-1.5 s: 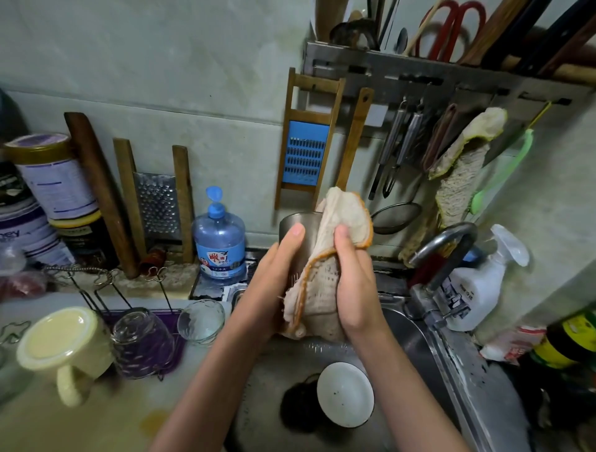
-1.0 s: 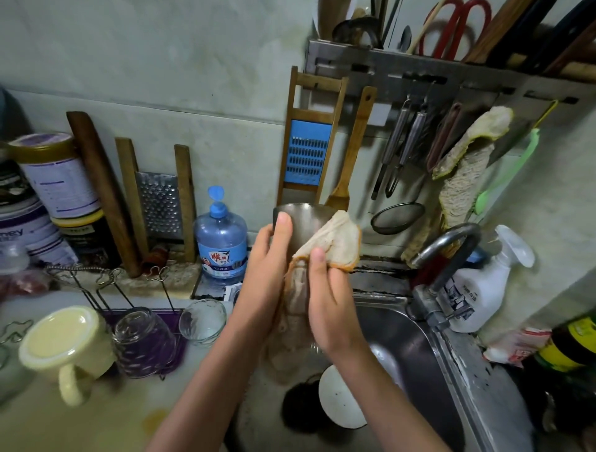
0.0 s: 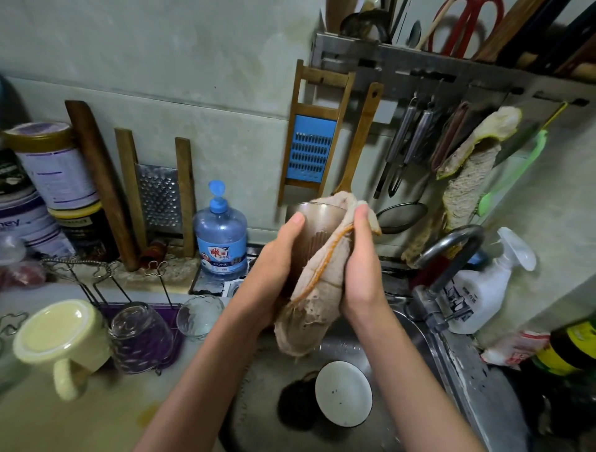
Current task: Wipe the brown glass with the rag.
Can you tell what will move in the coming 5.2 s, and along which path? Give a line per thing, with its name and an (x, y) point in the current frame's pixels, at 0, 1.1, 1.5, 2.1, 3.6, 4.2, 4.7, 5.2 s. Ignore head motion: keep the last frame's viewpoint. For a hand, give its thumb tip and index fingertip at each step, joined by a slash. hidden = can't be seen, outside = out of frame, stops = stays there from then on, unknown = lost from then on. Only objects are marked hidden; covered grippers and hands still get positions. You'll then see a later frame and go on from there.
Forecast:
brown ribbed glass: (315, 238) (322, 264) (296, 235) (297, 231) hidden hidden (294, 264) (298, 263)
beige rag with orange trim: (323, 280) hidden hidden (324, 334) (293, 291) (305, 281) (307, 305) (324, 320)
left hand: (312, 214)/(331, 232) (336, 233)/(332, 240) (322, 224)/(329, 247) (322, 237)/(291, 204) (330, 292)/(331, 253) (349, 317)/(339, 263) (331, 284)/(311, 229) (324, 295)/(312, 251)

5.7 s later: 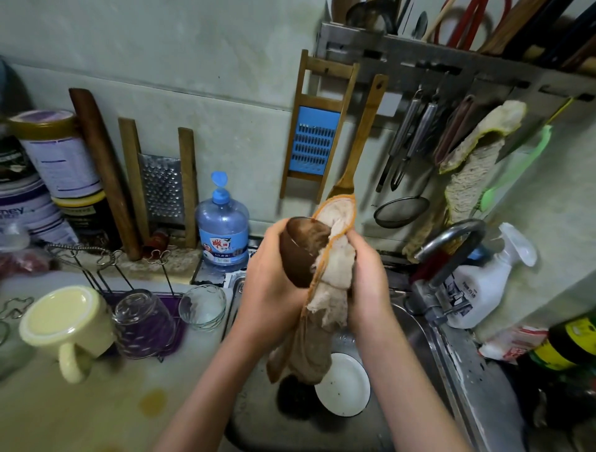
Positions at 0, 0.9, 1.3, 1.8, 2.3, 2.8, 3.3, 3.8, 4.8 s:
brown ribbed glass: (304, 252) (308, 257) (319, 264) (305, 277) (294, 266) (322, 242) (328, 259) (301, 273) (307, 265)
beige rag with orange trim: (326, 289) (325, 324) (346, 307) (338, 291) (321, 272) (322, 329) (391, 213) (312, 248) (345, 277)
left hand: (342, 275)/(312, 224) (339, 288)/(288, 214) (337, 257)/(318, 234) (312, 231)/(316, 243) (298, 227)/(319, 256) (351, 265)/(336, 236) (355, 291)/(329, 232) (335, 298)/(323, 247) (332, 300)/(328, 227)
right hand: (331, 227)/(311, 226) (339, 255)/(308, 255) (364, 239)/(345, 255) (356, 243)/(339, 244) (325, 252)/(331, 240) (347, 250)/(317, 252) (434, 191)/(385, 174) (302, 275)/(331, 291) (345, 295)/(320, 257)

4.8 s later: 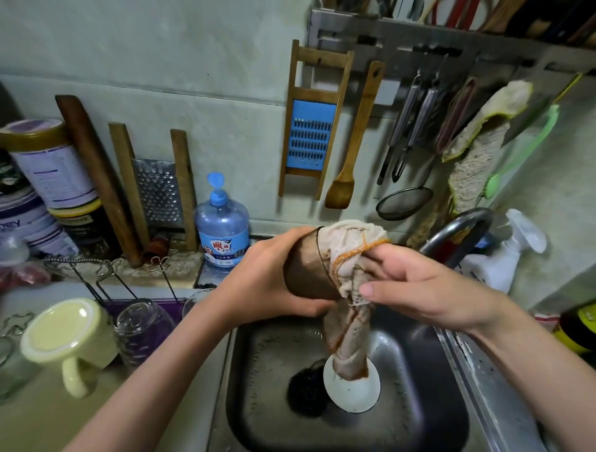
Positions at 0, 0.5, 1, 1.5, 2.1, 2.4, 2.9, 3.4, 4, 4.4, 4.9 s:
brown ribbed glass: (309, 267) (297, 257) (295, 268) (292, 264) (290, 272) (287, 262) (286, 268) (266, 264) (189, 272) (185, 236) (187, 258)
beige rag with orange trim: (349, 280) (330, 256) (327, 316) (317, 311) (295, 330) (305, 328) (297, 311) (272, 317) (216, 302) (208, 202) (219, 281)
left hand: (337, 302)/(329, 226) (328, 291)/(308, 225) (321, 318)/(313, 224) (267, 217)/(278, 235) (258, 218)/(275, 239) (249, 206)/(275, 227) (250, 214)/(269, 236) (224, 219)/(242, 239) (198, 230)/(209, 256) (185, 210)/(215, 215) (169, 239)/(214, 222)
right hand: (350, 298)/(322, 259) (320, 278)/(314, 282) (288, 281)/(285, 281) (270, 325)/(268, 297) (246, 356)/(239, 299) (297, 237)/(245, 258) (250, 335)/(251, 307) (226, 298)/(219, 313) (185, 213)/(196, 245) (170, 194)/(200, 179) (238, 172)/(184, 198)

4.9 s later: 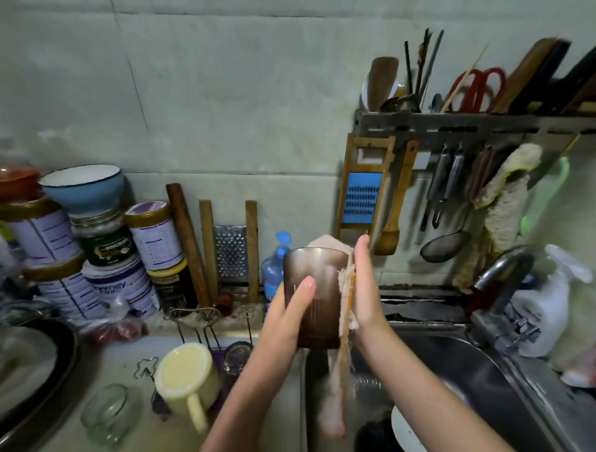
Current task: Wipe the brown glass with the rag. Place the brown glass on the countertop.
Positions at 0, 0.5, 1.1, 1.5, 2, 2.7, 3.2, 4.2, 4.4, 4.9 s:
brown ribbed glass: (317, 296) (332, 352) (365, 383) (309, 369) (287, 416) outside outside outside outside (91, 395)
beige rag with orange trim: (343, 312) (378, 340) (381, 431) (360, 396) outside outside outside outside outside outside
left hand: (317, 281)/(324, 269) (334, 334)/(327, 321) (417, 377)/(346, 339) (302, 339)/(326, 322) (296, 414)/(266, 361) outside/(49, 400) outside/(23, 440) outside/(53, 445) (37, 445)/(87, 433) (47, 393)/(105, 370)
right hand: (356, 232)/(304, 252) (384, 298)/(346, 263) (370, 289)/(338, 330) (359, 419)/(307, 350) (309, 337)/(275, 365) (142, 380)/(83, 424) (72, 404)/(25, 432) outside outside/(104, 396) (49, 437)/(110, 405)

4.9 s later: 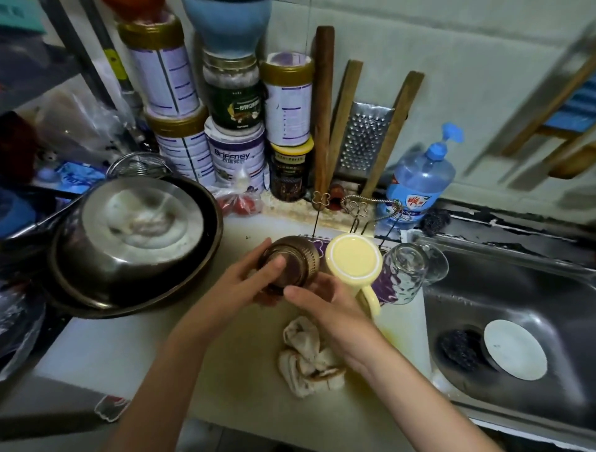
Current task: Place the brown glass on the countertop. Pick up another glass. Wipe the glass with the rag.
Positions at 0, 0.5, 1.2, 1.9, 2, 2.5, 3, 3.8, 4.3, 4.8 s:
brown ribbed glass: (289, 266) (304, 243) (306, 259) stops
beige rag with orange trim: (309, 359) (309, 359) (309, 359) (301, 354) (302, 358) (308, 358) (397, 385) outside outside outside
clear greenish glass mug: (252, 275) (252, 275) (252, 275) (252, 275) (252, 275) (254, 282) (280, 333) (549, 329) outside outside
left hand: (287, 260)/(280, 242) (301, 205)/(311, 243) (298, 219)/(302, 258) (269, 293)/(238, 296) (265, 292)/(251, 299) (256, 290)/(263, 305) (268, 343)/(282, 361) outside outside outside
right hand: (275, 298)/(291, 276) (301, 249)/(285, 254) (306, 258)/(296, 267) (301, 361)/(315, 323) (308, 362)/(318, 334) (328, 331)/(343, 356) (424, 346)/(386, 344) outside outside outside

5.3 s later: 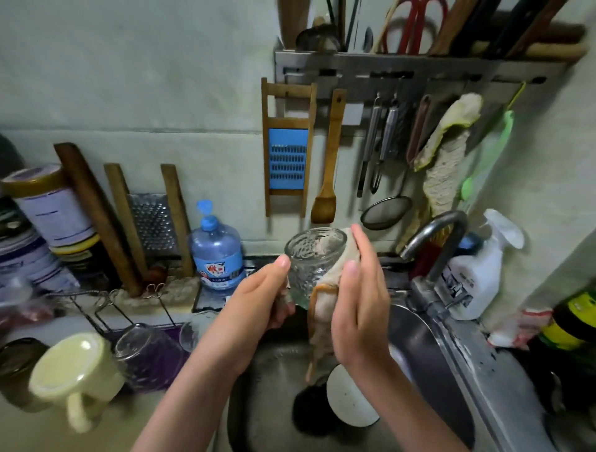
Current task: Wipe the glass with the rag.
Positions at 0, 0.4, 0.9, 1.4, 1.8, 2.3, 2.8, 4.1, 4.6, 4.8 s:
beige rag with orange trim: (328, 294) (356, 314) (362, 310) (362, 256) (362, 265) (378, 242) (371, 253) (380, 297) (388, 315) (377, 308)
clear greenish glass mug: (315, 264) (343, 267) (358, 269) (345, 243) (351, 236) (351, 244) (352, 251) (371, 258) (367, 251) (378, 257)
left hand: (287, 254)/(291, 288) (322, 254)/(311, 298) (329, 253)/(330, 283) (319, 241)/(327, 267) (343, 243)/(350, 280) (338, 248)/(353, 278) (342, 256)/(358, 286) (350, 251)/(349, 281) (342, 243)/(347, 275) (352, 251)/(366, 291)
right hand: (348, 262)/(346, 226) (366, 220)/(321, 245) (369, 244)/(349, 250) (379, 252)/(379, 219) (385, 223)/(372, 210) (364, 264)/(370, 226) (369, 266)/(361, 243) (394, 240)/(362, 240) (398, 252)/(368, 250) (393, 252)/(372, 246)

